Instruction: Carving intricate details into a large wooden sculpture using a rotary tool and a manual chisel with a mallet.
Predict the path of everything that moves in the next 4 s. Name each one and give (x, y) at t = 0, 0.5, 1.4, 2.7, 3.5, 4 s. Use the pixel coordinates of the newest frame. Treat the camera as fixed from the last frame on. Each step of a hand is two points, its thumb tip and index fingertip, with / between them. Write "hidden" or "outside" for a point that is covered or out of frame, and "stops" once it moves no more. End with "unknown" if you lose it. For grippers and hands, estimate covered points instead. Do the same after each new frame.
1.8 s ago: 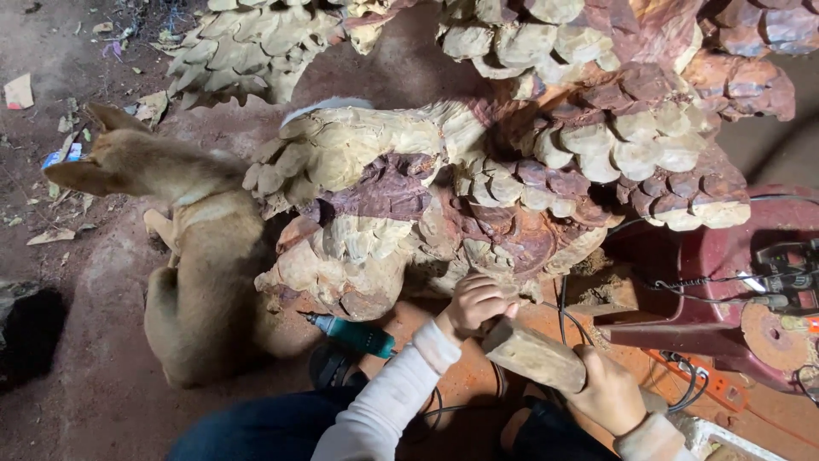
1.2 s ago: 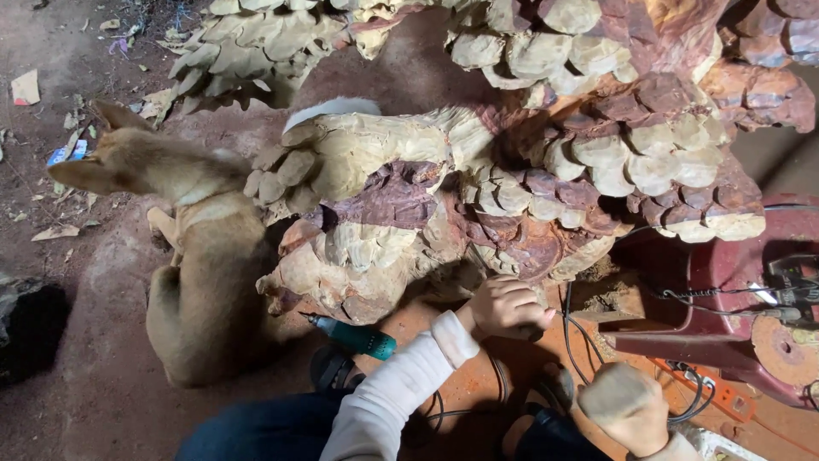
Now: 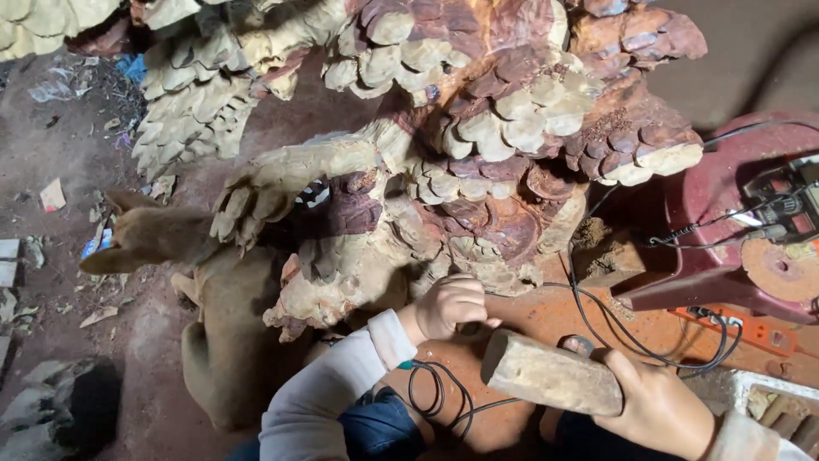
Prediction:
wooden club mallet: (591, 387) (559, 405) (559, 381) (596, 357) (598, 367) (607, 391)
wooden-handled chisel: (465, 315) (461, 322) (445, 310) (453, 293) (488, 363) (485, 309)
left hand: (497, 317)/(474, 319) (491, 328)/(469, 327) (471, 319)/(453, 321) (478, 317)/(473, 317) (519, 379)/(505, 389) (506, 348)/(523, 339)
right hand: (596, 407)/(600, 361) (567, 428)/(560, 377) (557, 378)/(549, 355) (572, 357)/(565, 328) (589, 379)/(606, 345) (597, 401)/(609, 359)

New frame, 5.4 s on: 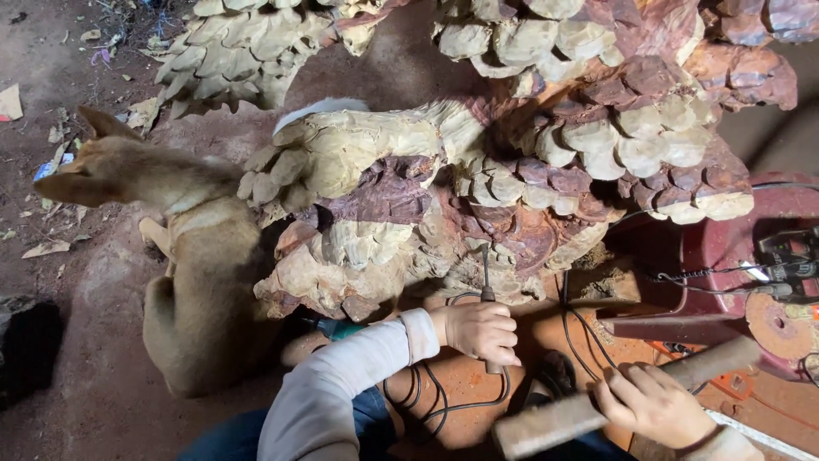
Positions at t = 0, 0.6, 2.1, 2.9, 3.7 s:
wooden club mallet: (624, 398) (611, 390) (622, 367) (618, 345) (599, 377)
wooden-handled chisel: (489, 307) (488, 303) (479, 287) (479, 278) (484, 285)
left hand: (518, 358)/(502, 351) (511, 354)/(507, 350) (509, 333)/(504, 331) (505, 330)/(503, 324) (512, 329)/(508, 323)
right hand: (605, 387)/(602, 376) (594, 385)/(585, 363) (592, 358)/(581, 341) (587, 345)/(575, 329) (585, 358)/(571, 346)

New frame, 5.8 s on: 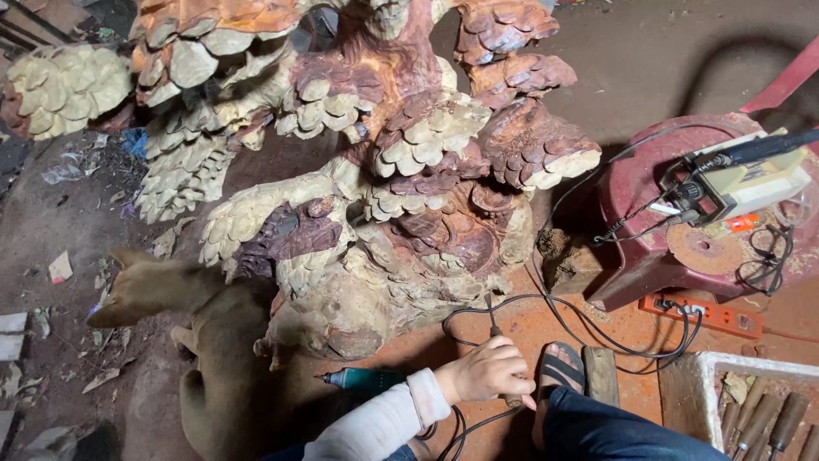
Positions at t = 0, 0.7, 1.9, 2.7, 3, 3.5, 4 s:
wooden club mallet: (601, 379) (602, 380) (670, 426) (670, 426) (670, 426) hidden hidden
wooden-handled chisel: (500, 348) (576, 359) outside outside outside outside hidden
left hand: (534, 405)/(520, 388) (554, 415)/(557, 388) (596, 432)/(619, 429) (652, 444)/(681, 444) (658, 449)/(686, 448) outside (650, 455)/(672, 455)
right hand: (579, 458)/(586, 436) (606, 389)/(602, 377) outside outside outside outside (767, 399)/(792, 331)

